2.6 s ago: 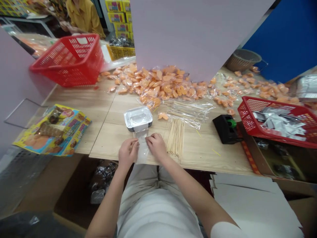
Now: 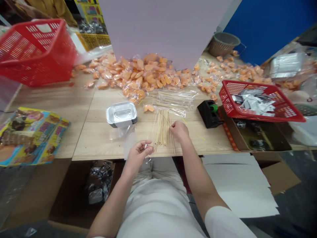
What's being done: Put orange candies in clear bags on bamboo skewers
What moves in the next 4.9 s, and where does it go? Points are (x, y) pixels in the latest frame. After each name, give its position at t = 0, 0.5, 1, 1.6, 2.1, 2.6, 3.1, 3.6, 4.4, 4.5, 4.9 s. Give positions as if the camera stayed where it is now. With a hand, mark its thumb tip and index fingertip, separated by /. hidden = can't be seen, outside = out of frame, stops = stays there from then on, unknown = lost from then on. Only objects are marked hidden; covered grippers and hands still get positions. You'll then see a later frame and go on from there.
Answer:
clear plastic bag: (149, 155) (149, 156) (153, 156) (157, 158) (151, 169) (153, 164) (158, 159) (159, 158) (163, 159) (164, 160) (167, 153)
bunch of bamboo skewers: (172, 136) (178, 136) (221, 114) (194, 123) (171, 135) (153, 161) (156, 163) (159, 161) (163, 159) (165, 160) (167, 159)
thin adhesive backing strip: hidden hidden hidden hidden hidden hidden hidden hidden (193, 160) (194, 170) hidden
left hand: (152, 147)/(151, 143) (150, 147)/(148, 143) (154, 147)/(152, 143) (164, 152)/(161, 147) (163, 154)/(163, 150) (164, 151)/(164, 146) (163, 147)/(164, 144) (162, 148)/(166, 145) (165, 144)/(166, 144) (164, 143)/(166, 143) (168, 145)/(170, 143)
right hand: (172, 129)/(171, 129) (178, 130)/(176, 128) (203, 121)/(204, 120) (177, 135)/(176, 135) (164, 142)/(165, 142) (170, 140)/(163, 132) (166, 142)/(167, 147) (164, 149)/(157, 146) (196, 153)/(194, 155) (193, 163)/(191, 166) (198, 165)/(193, 168)

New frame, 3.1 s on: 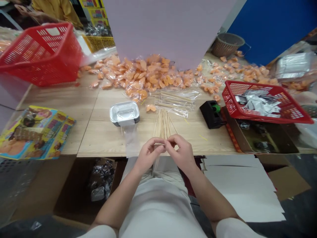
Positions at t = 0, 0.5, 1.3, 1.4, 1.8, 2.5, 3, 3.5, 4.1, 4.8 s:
clear plastic bag: (158, 157) (160, 156) (164, 158) (165, 158) (169, 152) (174, 156) (175, 162) (172, 167) (169, 165) (169, 163)
bunch of bamboo skewers: (157, 161) (160, 159) (164, 158) (166, 159) (168, 158) (172, 157) (173, 164) (169, 169) (167, 166) (166, 165)
thin adhesive backing strip: hidden hidden (193, 160) (195, 170) hidden hidden hidden hidden hidden hidden
left hand: (164, 146)/(165, 143) (163, 147)/(167, 144) (165, 143)/(167, 143) (165, 142)/(166, 142) (168, 144)/(170, 142) (175, 144)/(176, 145) (174, 154)/(175, 144) (175, 150)/(174, 152) (175, 145)/(174, 148) (174, 145)/(172, 147)
right hand: (166, 141)/(168, 146) (164, 147)/(158, 144) (197, 153)/(195, 155) (194, 163)/(192, 166) (199, 165)/(194, 167) (190, 171)/(188, 171) (179, 149)/(178, 146) (184, 150)/(175, 147) (191, 148)/(187, 137) (187, 160)/(187, 163)

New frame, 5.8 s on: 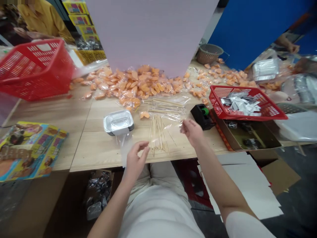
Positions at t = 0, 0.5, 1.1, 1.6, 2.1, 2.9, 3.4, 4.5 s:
clear plastic bag: (167, 131) (167, 108) (164, 108) (164, 108) (164, 108) (164, 108) (164, 108) hidden
bunch of bamboo skewers: (167, 131) (166, 105) (164, 106) (164, 106) (164, 106) (164, 106) (164, 106) hidden
clear plastic bag: hidden (123, 143) (125, 146) (124, 147) (126, 145) (129, 148) (138, 159) (150, 162)
left hand: (148, 148)/(148, 144) (125, 149)/(126, 147) (132, 147)/(129, 141) (123, 146)/(118, 140) (135, 154)/(137, 148) (124, 142)/(127, 138) (133, 143)/(137, 145) (153, 155)/(152, 150)
right hand: (183, 119)/(182, 124) (182, 109)/(181, 112) (186, 183)/(184, 183) (187, 178)/(179, 175) (169, 166)/(166, 168) (135, 139)/(133, 139) (145, 160)/(139, 157) (166, 130)/(168, 129)

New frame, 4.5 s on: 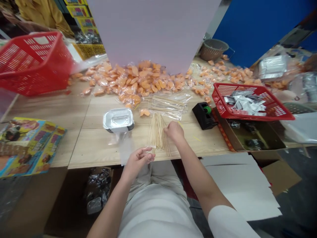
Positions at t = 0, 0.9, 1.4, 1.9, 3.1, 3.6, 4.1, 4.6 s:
clear plastic bag: (150, 161) (151, 160) (153, 158) (154, 167) (157, 159) (158, 165) (165, 162) (155, 163)
bunch of bamboo skewers: (167, 139) (188, 120) (207, 121) (175, 131) (156, 166) stops
left hand: (152, 154)/(151, 149) (153, 151)/(152, 147) (159, 153)/(157, 147) (161, 157)/(160, 150) (159, 149)/(161, 147) (157, 152)/(162, 152) (167, 155)/(170, 156) (156, 145)/(158, 146)
right hand: (167, 129)/(169, 128) (182, 124)/(181, 123) (185, 129)/(183, 131) (165, 138)/(166, 140) (163, 146)/(163, 149) (161, 150)/(157, 147) (174, 149)/(172, 151) (185, 174)/(183, 172)

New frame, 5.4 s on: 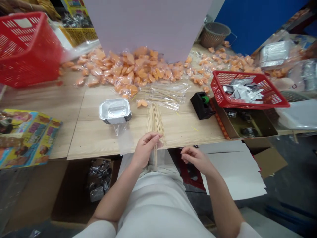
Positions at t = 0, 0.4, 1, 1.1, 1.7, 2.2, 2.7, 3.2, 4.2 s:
clear plastic bag: (157, 151) (165, 155) (161, 157) (161, 158) (161, 157) (162, 156) (160, 148) (162, 101) (162, 99)
bunch of bamboo skewers: (156, 154) (164, 157) (159, 159) (158, 160) (159, 159) (159, 158) (158, 152) (161, 99) (162, 97)
left hand: (159, 136)/(161, 137) (170, 140)/(171, 140) (162, 142)/(164, 144) (161, 141)/(164, 143) (164, 142)/(166, 143) (163, 140)/(163, 139) (154, 140)/(151, 134) (121, 141)/(124, 138) (109, 125)/(108, 119)
right hand: (180, 155)/(182, 156) (172, 147)/(174, 143) (172, 142)/(162, 140) (172, 142)/(161, 140) (174, 142)/(163, 139) (171, 133)/(169, 134) (163, 126)/(164, 128) (174, 106)/(178, 103) (127, 134)/(127, 135)

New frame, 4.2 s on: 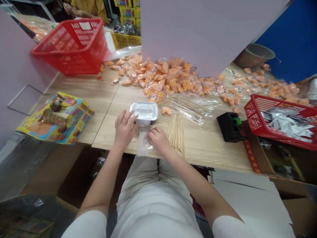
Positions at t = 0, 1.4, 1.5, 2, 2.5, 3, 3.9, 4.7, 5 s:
stack of foil trays: (144, 112) (136, 123) stops
clear plastic bag: (144, 141) (160, 150) (159, 155) (175, 154) (169, 156) (169, 155) (171, 164) (177, 162) (172, 164)
bunch of bamboo skewers: hidden hidden hidden hidden (182, 136) (184, 136) (205, 131) (194, 143) (169, 162)
left hand: (136, 124)/(136, 118) (152, 140)/(157, 141) (157, 137)/(161, 138) (177, 154)/(174, 146) (173, 147)/(170, 143) (172, 146)/(168, 142) (181, 153)/(175, 147) (184, 155)/(182, 151) (184, 151)/(182, 148)
right hand: (148, 136)/(147, 137) (165, 147)/(160, 144) (164, 159)/(157, 155) (176, 146)/(172, 143) (180, 132)/(182, 133) (184, 132)/(183, 135) (194, 135)/(193, 133) (207, 130)/(204, 119) (186, 148)/(184, 133)

